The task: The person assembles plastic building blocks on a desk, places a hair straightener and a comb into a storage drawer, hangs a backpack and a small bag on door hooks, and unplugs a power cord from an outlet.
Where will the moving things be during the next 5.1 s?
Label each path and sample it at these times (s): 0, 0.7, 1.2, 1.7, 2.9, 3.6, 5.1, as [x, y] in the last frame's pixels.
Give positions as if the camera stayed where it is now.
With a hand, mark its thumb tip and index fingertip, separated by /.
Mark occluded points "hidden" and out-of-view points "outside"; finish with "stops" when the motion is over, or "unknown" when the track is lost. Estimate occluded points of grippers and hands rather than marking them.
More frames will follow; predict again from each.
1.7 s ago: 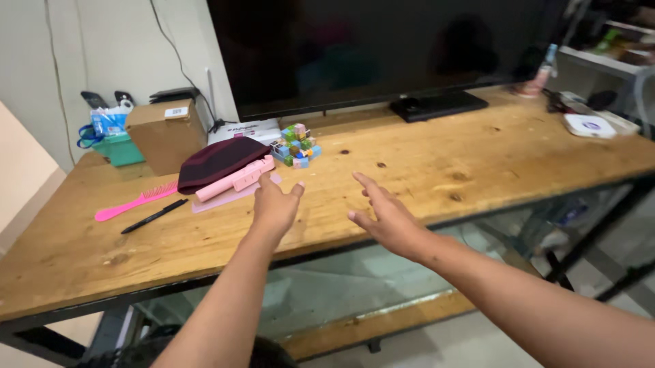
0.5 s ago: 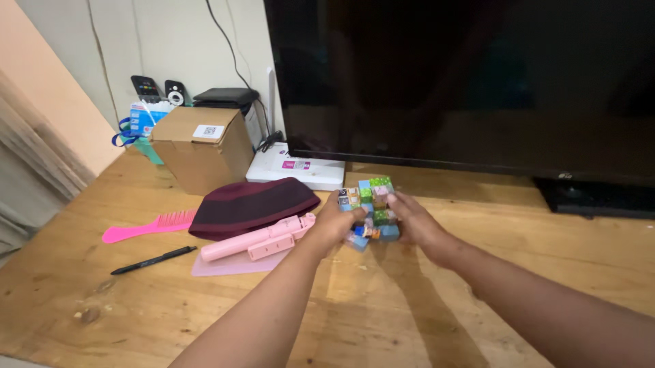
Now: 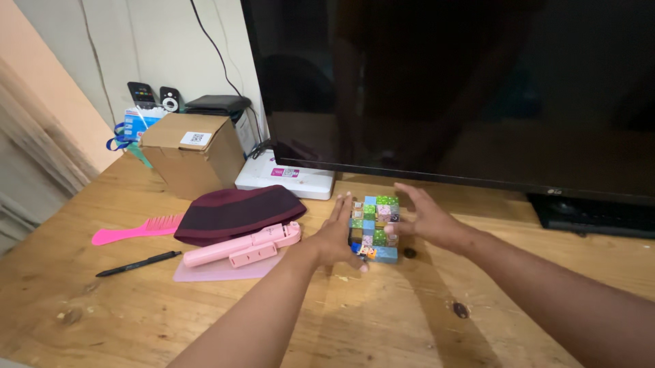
colorful toy block cluster: [375, 227] [373, 226] [373, 225] [371, 229] [360, 218] [369, 215] [365, 222]
left hand: [361, 272]/[347, 196] [370, 256]/[351, 200] [367, 244]/[360, 220] [367, 230]/[352, 202] [341, 206]/[325, 192] [356, 221]/[353, 178] [351, 215]/[353, 203]
right hand: [383, 232]/[396, 184] [370, 223]/[374, 193] [361, 205]/[369, 191] [358, 201]/[368, 192] [367, 241]/[376, 231] [367, 252]/[375, 238] [365, 237]/[376, 228]

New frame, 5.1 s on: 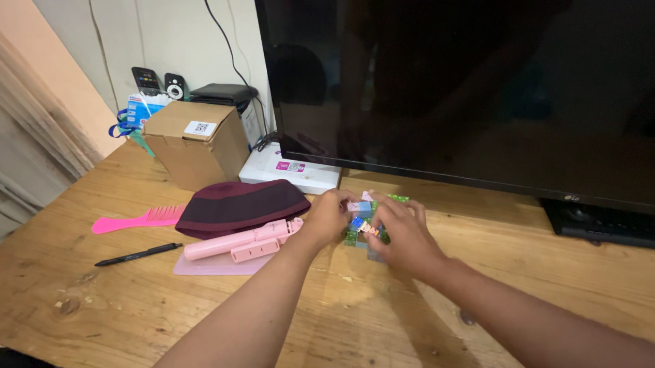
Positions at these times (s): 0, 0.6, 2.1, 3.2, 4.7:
colorful toy block cluster: [368, 223] [367, 230] [368, 218] [372, 193] [391, 191]
maroon and black cap: [242, 206] [242, 206] [242, 206] [242, 206] [347, 180]
left hand: [354, 216]/[357, 203] [354, 212]/[358, 192] [355, 219]/[348, 200] [356, 206]/[342, 182] [333, 208]/[316, 170]
right hand: [368, 238]/[379, 230] [368, 241]/[376, 231] [369, 219]/[385, 200] [376, 211]/[390, 188] [343, 182]/[336, 169]

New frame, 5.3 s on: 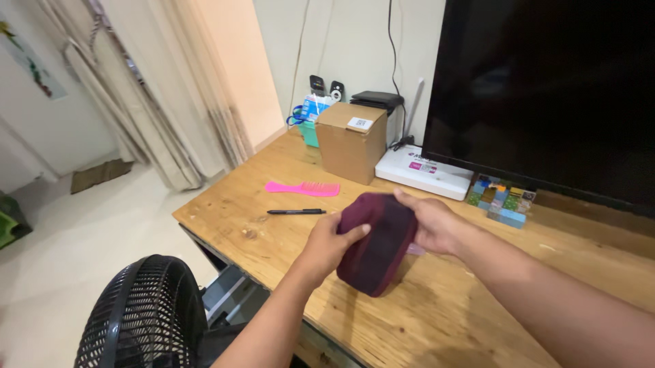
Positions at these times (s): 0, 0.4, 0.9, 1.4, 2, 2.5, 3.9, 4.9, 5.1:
maroon and black cap: [377, 242] [346, 280] [341, 284] [320, 279] [308, 228] [291, 219] [267, 212] [224, 240] [226, 234]
pink hair straightener: [357, 204] [357, 204] [360, 215] [289, 232] [277, 220] [263, 210] [242, 211] [217, 210] [214, 207]
translucent lilac comb: [414, 249] [414, 249] [414, 249] [414, 249] [335, 210] [322, 182] [261, 158] [35, 203] [66, 203]
black pen: [297, 212] [297, 212] [297, 212] [297, 212] [297, 212] [297, 212] [276, 174] [69, 226] [83, 220]
left hand: [369, 230]/[367, 217] [332, 253]/[324, 235] [322, 259]/[328, 262] [296, 224]/[304, 228] [266, 208]/[266, 208] [247, 195]/[248, 195] [220, 196]/[220, 195] [180, 192]/[189, 190] [176, 193]/[184, 192]
right hand: [398, 192]/[384, 202] [391, 245]/[389, 207] [374, 241]/[380, 223] [298, 266]/[305, 240] [381, 226]/[389, 217] [369, 213]/[375, 201] [309, 189]/[315, 197] [182, 204]/[180, 207] [190, 198]/[195, 197]

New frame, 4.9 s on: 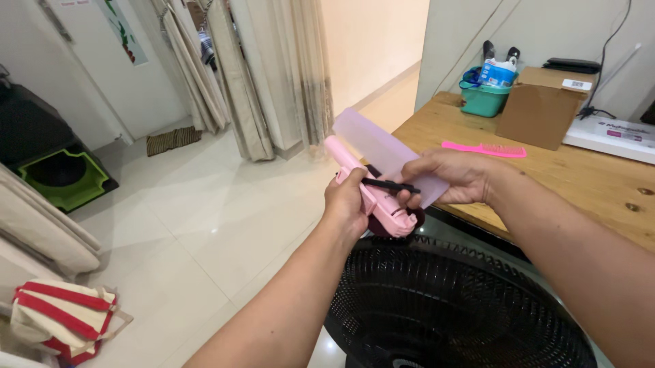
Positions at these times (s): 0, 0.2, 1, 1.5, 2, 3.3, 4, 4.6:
maroon and black cap: [383, 223] [378, 217] [367, 217] [331, 201] [284, 179] [310, 120] [347, 101] [353, 82]
pink hair straightener: [372, 191] [363, 189] [347, 184] [326, 177] [281, 158] [295, 117] [335, 95] [348, 75]
translucent lilac comb: [387, 153] [394, 158] [361, 158] [292, 140] [231, 116] [419, 148] [504, 220] [485, 229]
black pen: [389, 185] [376, 181] [349, 179] [280, 145] [232, 131] [250, 84] [297, 55] [320, 38]
left hand: [363, 167]/[365, 166] [352, 169]/[352, 169] [331, 158]/[329, 167] [308, 142]/[315, 146] [256, 134]/[265, 135] [283, 97]/[292, 105] [337, 67]/[338, 81] [356, 53]/[357, 65]
right hand: [402, 177]/[384, 181] [398, 172]/[390, 172] [380, 175]/[367, 151] [325, 156]/[320, 140] [273, 124]/[275, 121] [431, 140]/[432, 144] [509, 210]/[510, 212] [481, 220]/[486, 227]

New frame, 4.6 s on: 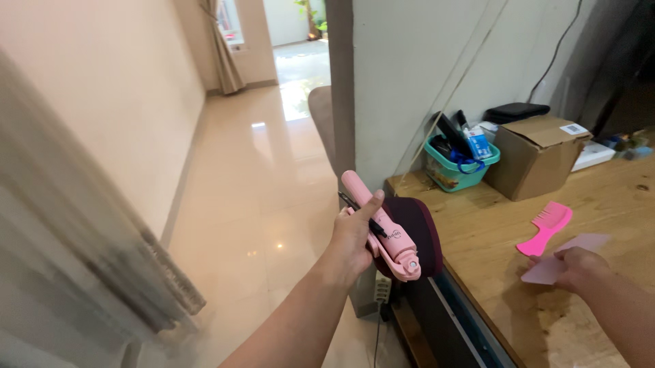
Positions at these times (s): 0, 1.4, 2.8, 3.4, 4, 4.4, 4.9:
maroon and black cap: [413, 233] [463, 213] [474, 212] [475, 212] [474, 216] [478, 216] [524, 247]
pink hair straightener: [383, 227] [434, 200] [450, 199] [451, 200] [448, 202] [450, 201] [492, 214]
translucent lilac comb: [565, 258] [578, 227] [519, 91] [490, 94] [483, 114] [486, 102] [486, 102]
black pen: [363, 215] [417, 185] [436, 183] [437, 183] [442, 197] [444, 197] [479, 206]
bright pink handled comb: [545, 229] [562, 243] [520, 96] [501, 96] [484, 121] [489, 109] [489, 109]
left hand: [379, 193]/[371, 204] [445, 176]/[430, 179] [463, 175]/[450, 179] [462, 176]/[450, 179] [461, 178]/[447, 181] [463, 175]/[448, 177] [512, 186]/[488, 188]
right hand: [560, 255]/[556, 255] [551, 248]/[557, 255] [518, 133]/[534, 121] [494, 140]/[514, 131] [495, 158]/[498, 159] [505, 120]/[510, 138] [549, 178]/[514, 212]

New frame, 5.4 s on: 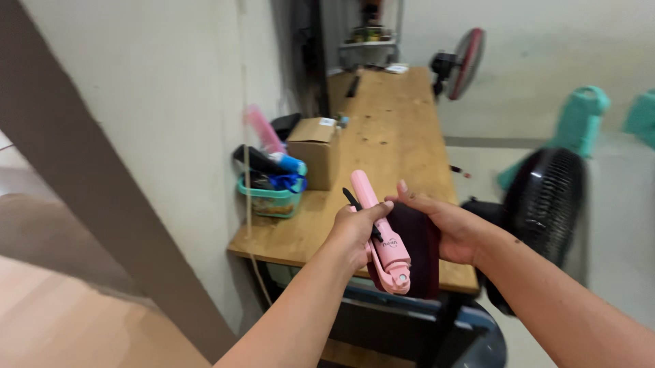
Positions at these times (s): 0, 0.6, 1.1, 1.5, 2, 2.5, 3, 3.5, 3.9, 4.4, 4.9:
maroon and black cap: [416, 248] outside hidden hidden hidden hidden hidden hidden hidden hidden hidden
pink hair straightener: [381, 233] outside hidden hidden hidden hidden hidden hidden hidden hidden hidden
black pen: [362, 215] outside hidden hidden hidden hidden hidden hidden hidden hidden hidden
left hand: [388, 202]/[382, 206] outside unknown
right hand: [405, 184]/[383, 206] outside unknown

